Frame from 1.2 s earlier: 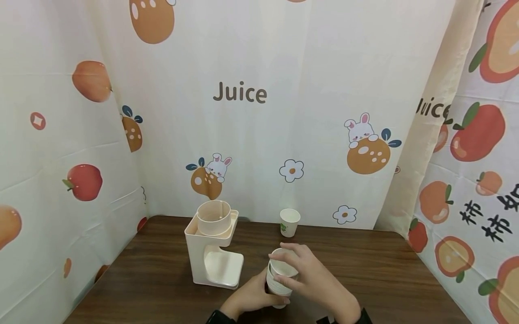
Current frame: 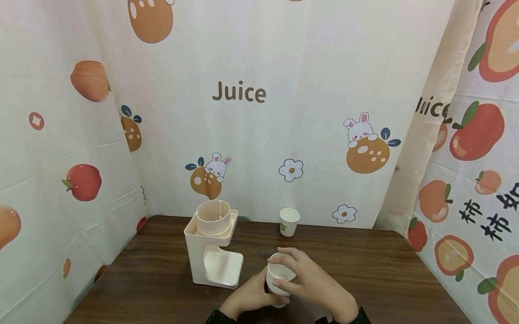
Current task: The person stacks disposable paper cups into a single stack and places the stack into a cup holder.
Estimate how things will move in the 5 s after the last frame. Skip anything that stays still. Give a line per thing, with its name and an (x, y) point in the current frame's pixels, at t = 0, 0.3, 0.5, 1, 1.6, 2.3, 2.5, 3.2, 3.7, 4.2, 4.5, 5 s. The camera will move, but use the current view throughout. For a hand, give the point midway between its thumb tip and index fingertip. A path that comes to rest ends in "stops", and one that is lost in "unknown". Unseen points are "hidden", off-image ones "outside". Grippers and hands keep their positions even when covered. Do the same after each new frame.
white paper cup with green logo: (289, 222) (289, 222) (289, 222) (289, 222) (289, 222) (289, 222) (289, 222) (286, 223) (287, 225) (291, 232) (291, 235) (293, 236)
right hand: (272, 276) (277, 269) (283, 265) (289, 253) (290, 240) (287, 224) (286, 222) (281, 217) (282, 219) (283, 227) (284, 230) (285, 231)

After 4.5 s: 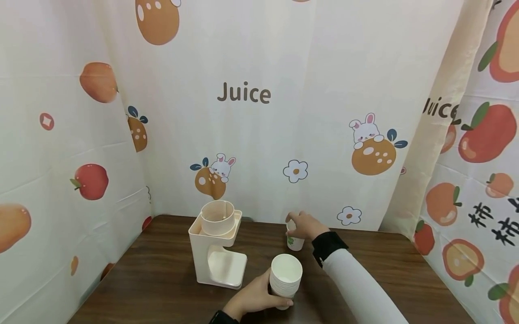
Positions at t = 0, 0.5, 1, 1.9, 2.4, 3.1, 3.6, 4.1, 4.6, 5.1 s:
white paper cup with green logo: (295, 236) (297, 237) (302, 242) (312, 241) (313, 240) (294, 256) (287, 262) (285, 269) (285, 270) hidden
right hand: (288, 231) (289, 232) (297, 237) (305, 241) (305, 242) (284, 261) (277, 271) (275, 276) (276, 275) (281, 268)

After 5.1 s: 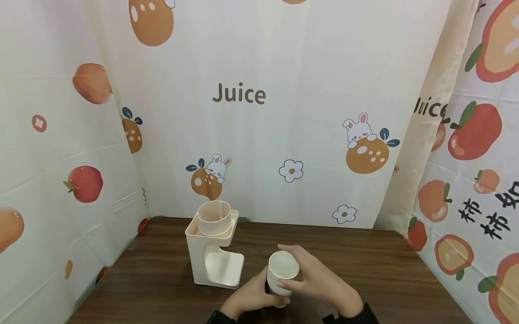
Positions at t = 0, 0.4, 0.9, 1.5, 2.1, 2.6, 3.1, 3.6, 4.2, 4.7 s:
stack of white paper cups: (282, 279) (282, 278) (282, 279) (282, 279) (283, 276) (285, 270) (286, 256) (283, 245) (268, 233) (247, 222)
left hand: (285, 285) (281, 283) (279, 282) (278, 283) (279, 280) (281, 274) (281, 260) (279, 250) (263, 238) (241, 227)
right hand: (278, 266) (285, 273) (285, 280) (285, 283) (285, 282) (287, 274) (290, 260) (288, 249) (272, 234) (251, 224)

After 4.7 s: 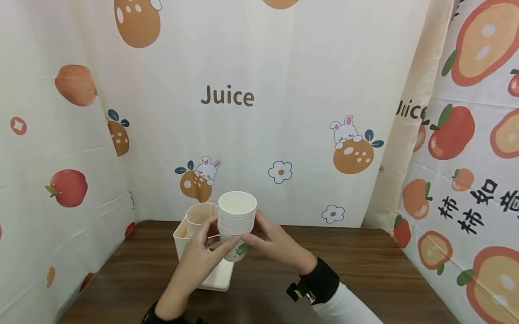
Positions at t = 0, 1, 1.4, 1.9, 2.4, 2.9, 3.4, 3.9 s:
stack of white paper cups: (236, 223) (215, 192) (207, 189) (205, 198) (204, 205) stops
left hand: (230, 228) (208, 195) (200, 192) (197, 202) (196, 211) stops
right hand: (240, 225) (220, 192) (212, 191) (208, 204) (207, 213) (208, 211) (210, 204) (207, 205)

